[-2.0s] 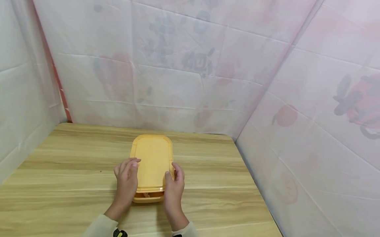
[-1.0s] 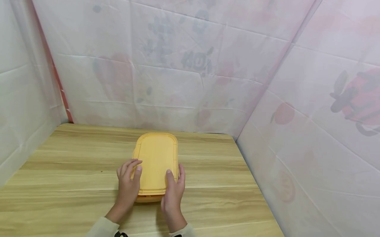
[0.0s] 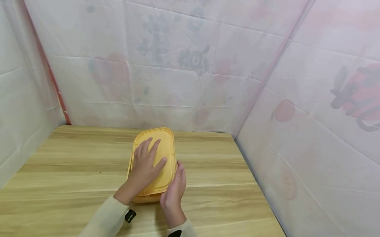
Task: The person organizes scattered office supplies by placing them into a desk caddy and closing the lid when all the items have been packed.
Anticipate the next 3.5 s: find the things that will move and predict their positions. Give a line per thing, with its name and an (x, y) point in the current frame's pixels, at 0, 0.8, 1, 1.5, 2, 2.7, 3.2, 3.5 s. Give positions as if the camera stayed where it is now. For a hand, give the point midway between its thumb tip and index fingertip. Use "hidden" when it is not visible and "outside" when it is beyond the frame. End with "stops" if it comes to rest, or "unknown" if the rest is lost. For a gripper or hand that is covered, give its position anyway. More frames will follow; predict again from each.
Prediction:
yellow plastic lid: (153, 161) (151, 158) (150, 158) (151, 154) (150, 154) (149, 159) (145, 161) hidden
left hand: (166, 150) (175, 145) (174, 147) (166, 146) (151, 147) (133, 148) (126, 152) unknown
right hand: (183, 164) (177, 161) (176, 162) (170, 162) (160, 163) (148, 166) (172, 157) unknown

